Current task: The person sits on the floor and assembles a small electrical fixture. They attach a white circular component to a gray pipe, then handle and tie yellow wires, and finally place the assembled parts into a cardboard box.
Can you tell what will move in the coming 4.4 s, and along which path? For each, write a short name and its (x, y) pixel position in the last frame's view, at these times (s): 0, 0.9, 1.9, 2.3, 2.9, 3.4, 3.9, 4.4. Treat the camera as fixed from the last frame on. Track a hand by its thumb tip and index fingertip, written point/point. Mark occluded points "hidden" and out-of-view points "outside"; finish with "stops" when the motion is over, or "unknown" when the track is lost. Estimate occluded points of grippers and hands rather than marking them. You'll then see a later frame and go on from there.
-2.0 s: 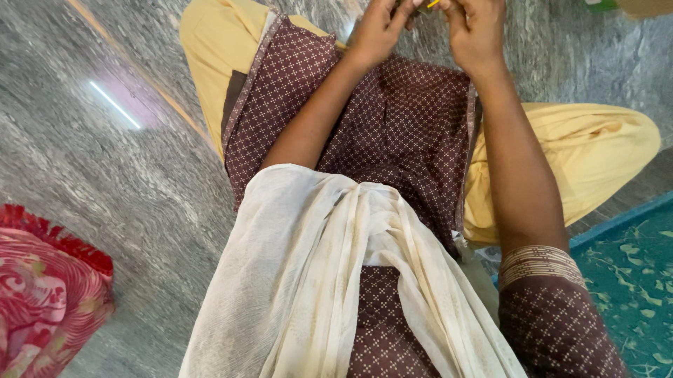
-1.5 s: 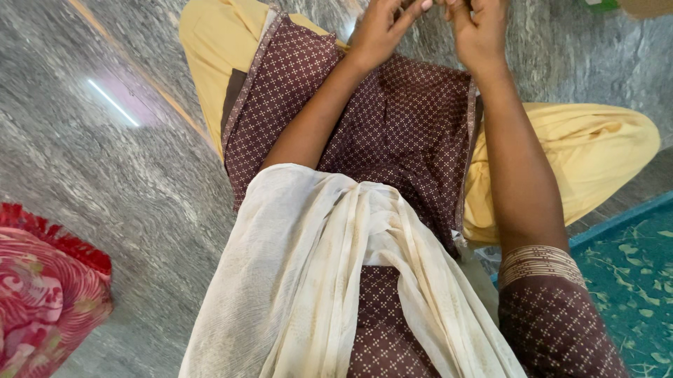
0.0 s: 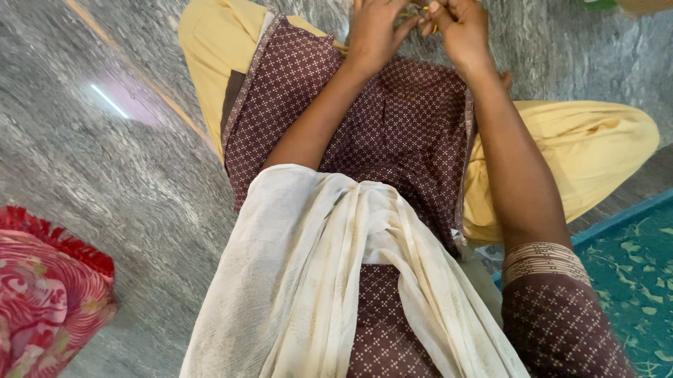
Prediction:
left hand: (419, 20)/(415, 1) (409, 14)/(411, 19) (413, 7)/outside (413, 7)/(411, 13) (414, 4)/(406, 6) (411, 7)/(404, 8) (414, 9)/(408, 8) (426, 23)/(422, 14)
right hand: (431, 3)/(426, 8) (431, 13)/(425, 13) (430, 8)/(425, 10) (434, 9)/(431, 4) (428, 7)/(428, 5) (421, 11)/(416, 9) (422, 24)/(421, 15) (430, 3)/(431, 1)

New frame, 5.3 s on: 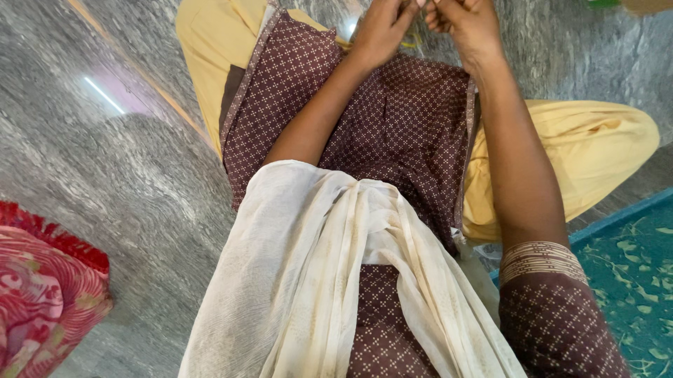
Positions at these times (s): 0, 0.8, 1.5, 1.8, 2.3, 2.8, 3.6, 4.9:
yellow wire: (412, 40) (359, 55) (385, 51) (387, 51) (365, 54) (375, 55) (395, 3) (380, 44)
left hand: (415, 5)/(409, 15) outside/(406, 15) outside outside outside/(395, 25) outside outside/(420, 4) outside/(420, 3)
right hand: outside/(430, 4) (428, 10)/(422, 6) outside/(427, 5) outside/(429, 7) (436, 5)/(425, 4) outside/(423, 7) outside outside

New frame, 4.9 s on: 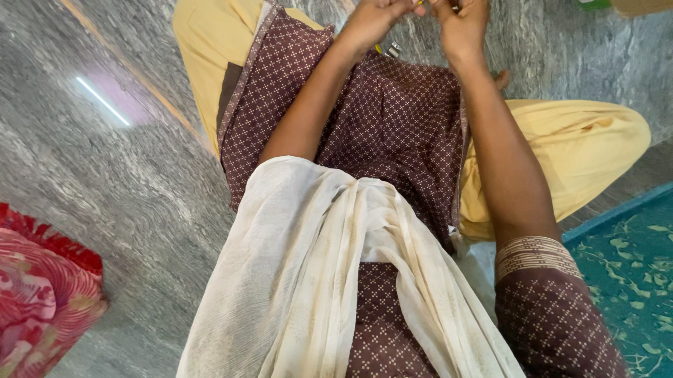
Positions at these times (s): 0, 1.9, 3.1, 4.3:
yellow wire: (379, 47) outside outside outside
left hand: (412, 1)/(418, 8) outside outside outside

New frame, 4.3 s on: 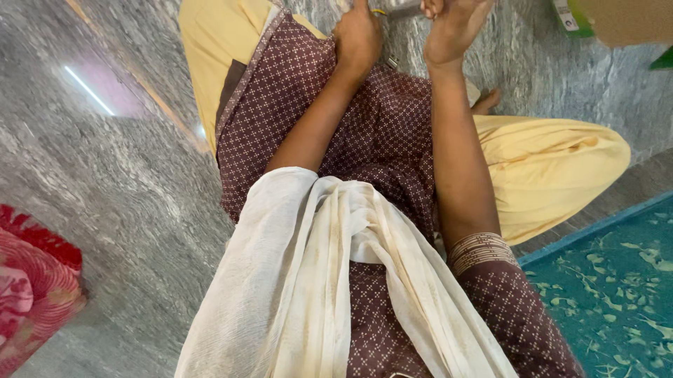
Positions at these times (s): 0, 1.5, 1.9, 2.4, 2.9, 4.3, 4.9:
yellow wire: (379, 13) (381, 12) (380, 15) (380, 13) outside (406, 25) (383, 76)
gray pipe: (412, 9) (441, 11) (441, 14) (433, 18) (443, 42) (451, 23) (451, 23)
left hand: (368, 12)/(362, 6) (367, 17)/outside (364, 17)/(366, 0) (366, 22)/outside outside (394, 22)/(392, 18) (396, 49)/(396, 57)
right hand: outside outside/(441, 13) outside/(438, 15) outside/(431, 18) (405, 21)/(426, 44) (427, 27)/(418, 36) (414, 30)/(416, 34)

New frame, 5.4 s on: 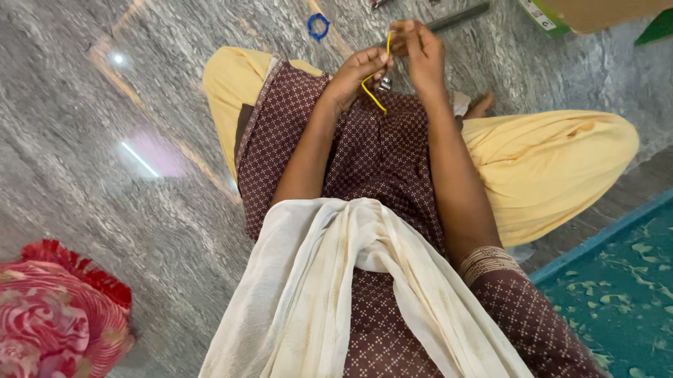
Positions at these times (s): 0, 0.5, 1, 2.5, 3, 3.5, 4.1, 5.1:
yellow wire: (368, 84) (380, 77) (393, 92) (401, 90) (401, 91) (394, 45) (392, 44) (400, 72)
left hand: (386, 54)/(389, 65) (391, 53)/(388, 58) (383, 40)/(382, 33) (383, 41)/(389, 26) (384, 41)/(385, 37) (380, 47)/(388, 51) (377, 42)/(383, 47) (382, 48)/(390, 56)
right hand: (411, 24)/(395, 29) (396, 34)/(391, 34) (389, 43)/(389, 46) (401, 42)/(398, 45) (396, 43)/(401, 47) (400, 40)/(401, 46) (392, 42)/(393, 43) (393, 41)/(393, 40)

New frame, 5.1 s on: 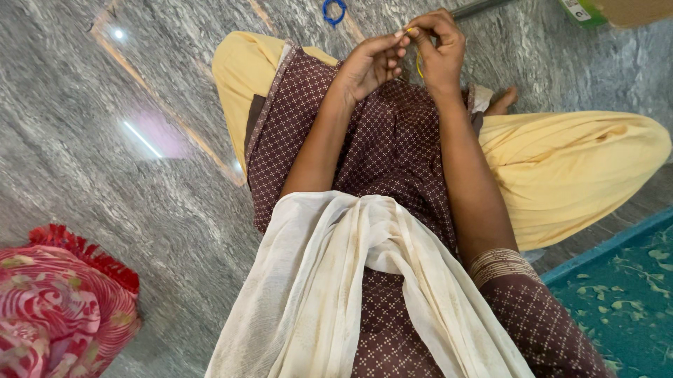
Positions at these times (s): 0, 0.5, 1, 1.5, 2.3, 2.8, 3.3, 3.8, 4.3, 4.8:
yellow wire: (417, 61) (414, 65) (412, 66) (417, 68) (422, 86) (443, 80) (464, 75) stops
left hand: (398, 35)/(406, 44) (392, 25)/(396, 20) (399, 32)/(400, 20) (400, 34)/(399, 24) (396, 26)/(397, 20) (399, 27)/(398, 26) (391, 29)/(391, 39) (389, 30)/(393, 44) (399, 33)/(400, 16) (397, 29)/(399, 20)

